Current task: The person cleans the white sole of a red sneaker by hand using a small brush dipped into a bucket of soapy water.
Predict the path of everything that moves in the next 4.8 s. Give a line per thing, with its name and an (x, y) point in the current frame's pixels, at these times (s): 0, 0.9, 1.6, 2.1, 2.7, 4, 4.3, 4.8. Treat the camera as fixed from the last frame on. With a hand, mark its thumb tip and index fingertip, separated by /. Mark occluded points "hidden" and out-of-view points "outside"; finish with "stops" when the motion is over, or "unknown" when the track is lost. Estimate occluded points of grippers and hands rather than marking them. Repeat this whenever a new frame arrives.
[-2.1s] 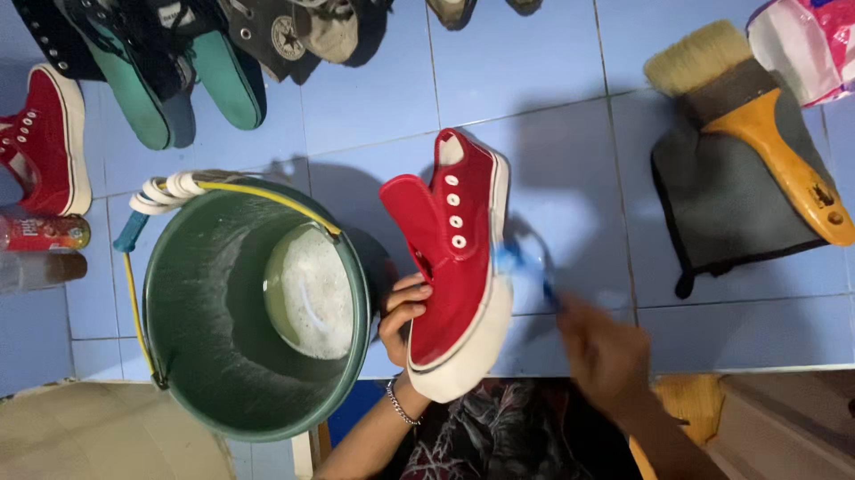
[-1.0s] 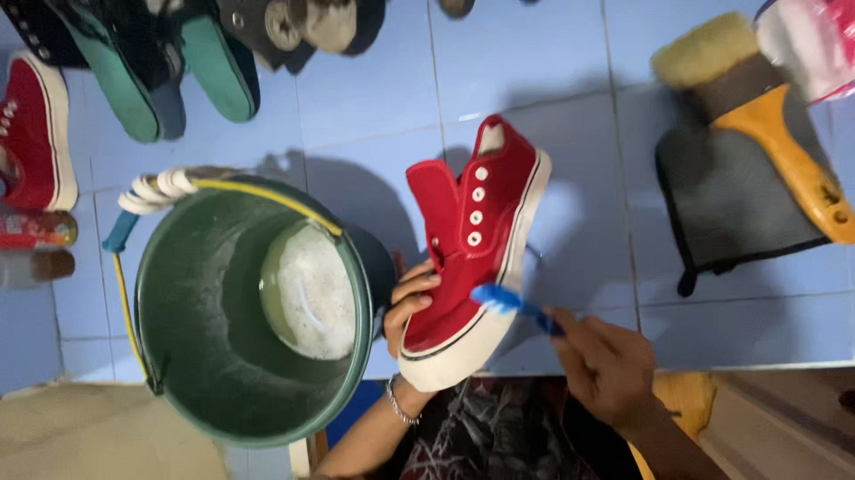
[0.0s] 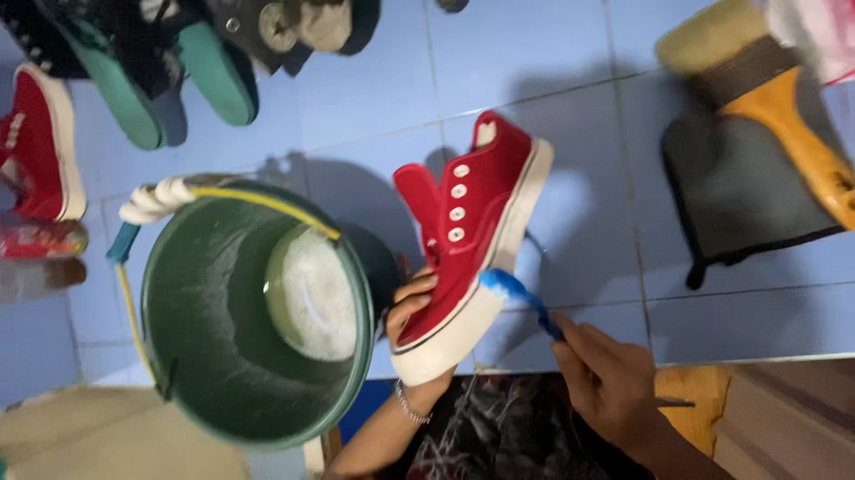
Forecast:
red sneaker with white sole: (469, 247) (471, 252) (468, 254) (475, 250) (475, 255) (478, 236) (499, 227) (490, 226)
blue toothbrush: (532, 301) (543, 274) (542, 271) (553, 322) (575, 290) (603, 337) (505, 342) (595, 329)
left hand: (442, 322)/(428, 310) (441, 320)/(430, 312) (438, 325)/(428, 311) (431, 323)/(432, 319) (441, 329)/(442, 312) (463, 308)/(450, 298) (467, 304)/(469, 274) (471, 287)/(466, 280)
right hand: (564, 353)/(558, 320) (568, 331)/(563, 305) (566, 333)/(564, 303) (585, 353)/(581, 325) (602, 340)/(595, 319) (628, 361)/(620, 345) (544, 374)/(550, 351) (618, 372)/(622, 342)

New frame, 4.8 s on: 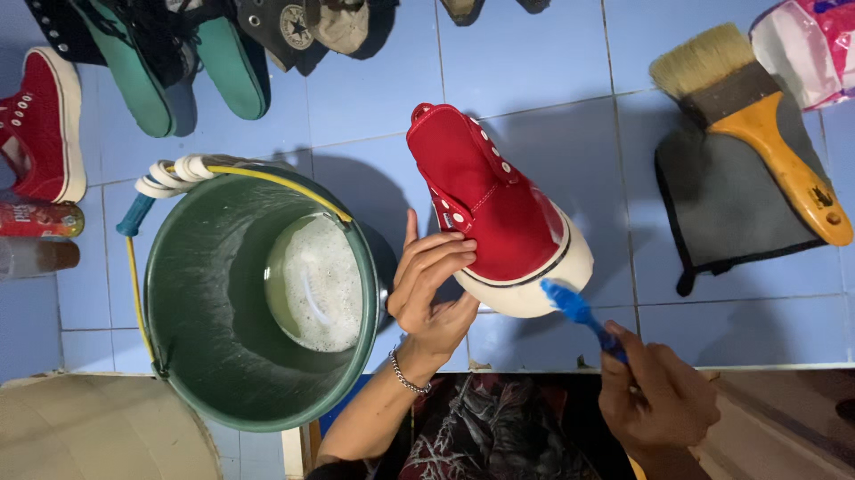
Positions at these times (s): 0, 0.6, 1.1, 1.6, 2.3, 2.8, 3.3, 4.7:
red sneaker with white sole: (497, 213) (487, 225) (472, 234) (469, 252) (450, 256) (453, 277) (451, 281) (455, 271)
blue toothbrush: (590, 321) (575, 231) (569, 268) (539, 368) (537, 247) (546, 282) (531, 256) (517, 324)
left hand: (477, 270)/(472, 264) (460, 289)/(452, 283) (444, 299)/(443, 293) (419, 321)/(433, 308) (417, 324)/(423, 315) (441, 320)/(408, 293) (434, 340)/(412, 319) (433, 308)/(421, 291)
right hand: (612, 361)/(616, 335) (596, 301)/(597, 280) (597, 323)/(597, 301) (575, 387)/(564, 357) (566, 307)/(566, 286) (571, 326)/(566, 303) (555, 318)/(555, 292) (563, 354)/(560, 357)

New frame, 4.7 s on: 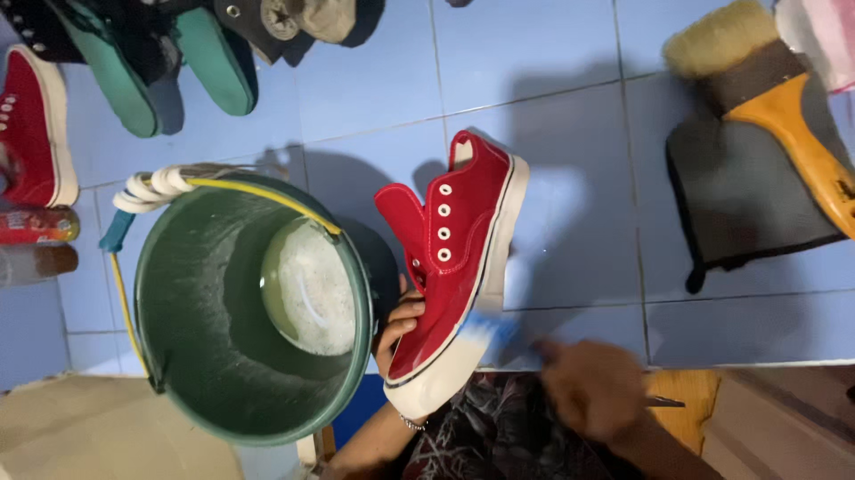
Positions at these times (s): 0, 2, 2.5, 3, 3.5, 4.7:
blue toothbrush: (514, 337) (532, 286) (578, 257) (555, 247) (534, 283) (550, 245)
right hand: (562, 369)/(559, 371) (563, 331)/(553, 299) (594, 321)/(585, 292) (586, 310)/(579, 285) (569, 331)/(566, 294) (575, 301)/(573, 272)

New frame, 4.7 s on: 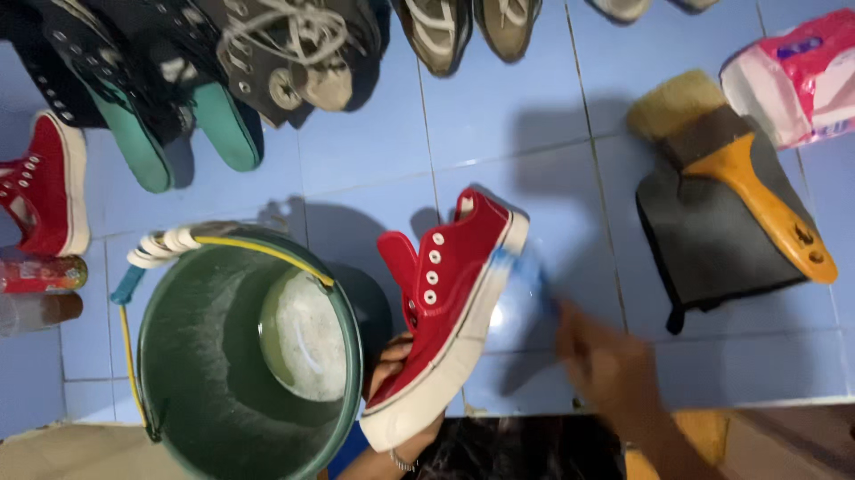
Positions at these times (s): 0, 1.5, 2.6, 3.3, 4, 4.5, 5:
red sneaker with white sole: (445, 317) (486, 273) (453, 280) stops
blue toothbrush: (537, 280) (557, 262) (234, 358) (243, 343) (250, 333) (273, 385) (271, 368)
green bucket with yellow handle: (251, 353) (251, 353) (251, 353) (258, 385) (249, 379) (249, 372) (294, 365)
left hand: (412, 376)/(404, 373) (458, 346)/(466, 340) outside outside outside/(207, 475) outside/(214, 467) outside
right hand: (563, 335)/(560, 306) (545, 334)/(542, 316) (338, 335)/(255, 356) (316, 375)/(326, 402) (304, 352)/(283, 355) (317, 375)/(292, 378) (315, 389)/(329, 371)

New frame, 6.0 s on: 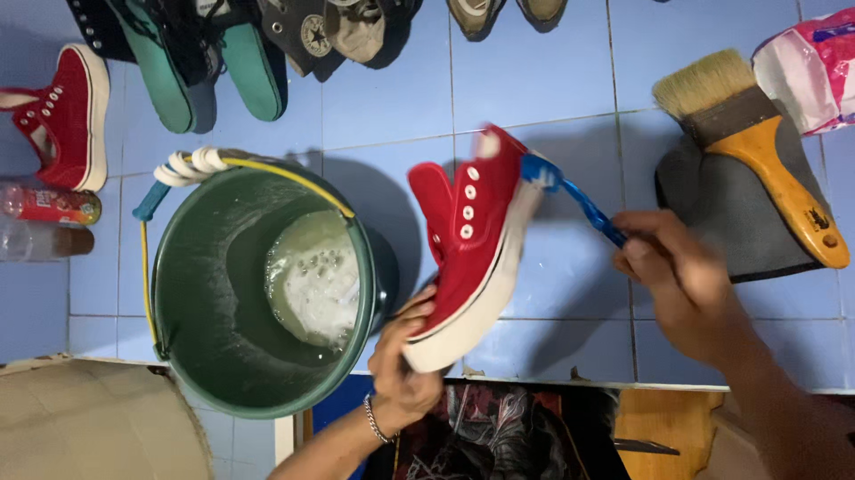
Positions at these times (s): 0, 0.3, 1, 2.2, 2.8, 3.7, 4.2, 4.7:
red sneaker with white sole: (474, 251) (475, 261) (426, 266) (431, 265) (429, 264) (428, 268) (434, 263) (423, 259)
blue toothbrush: (578, 199) (600, 219) (561, 221) (569, 203) (539, 231) (487, 294) (483, 300) (542, 219)
left hand: (427, 368)/(428, 328) (397, 377)/(387, 337) (361, 358)/(339, 352) (362, 364)/(346, 355) (361, 360)/(360, 352) (324, 370)/(341, 349) (337, 379)/(342, 359) (332, 377)/(334, 358)
right hand: (635, 252)/(616, 236) (621, 286)/(618, 249) (584, 288)/(576, 255) (583, 276)/(581, 241) (571, 284)/(567, 249) (525, 341)/(521, 310) (518, 350)/(519, 316) (553, 294)/(548, 263)

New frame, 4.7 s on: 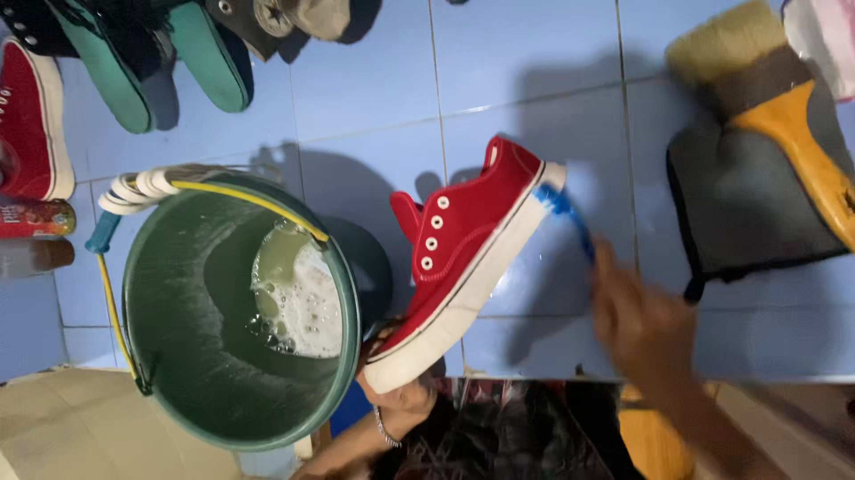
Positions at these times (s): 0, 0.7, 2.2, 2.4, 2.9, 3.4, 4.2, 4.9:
blue toothbrush: (576, 221) (502, 336) (544, 261) (549, 259) (527, 283) (501, 318) (501, 311) (578, 197)
left hand: (377, 378)/(378, 359) (393, 388)/(390, 356) (405, 373)/(388, 356) (385, 377)/(392, 358) (397, 370)/(395, 354) (396, 380)/(392, 352) (395, 380)/(405, 371) (404, 359)/(402, 345)
right hand: (591, 302)/(583, 269) (552, 368)/(543, 331) (572, 320)/(567, 285) (572, 335)/(562, 304) (560, 344)/(550, 321) (543, 355)/(536, 319) (547, 343)/(535, 309) (593, 287)/(592, 246)

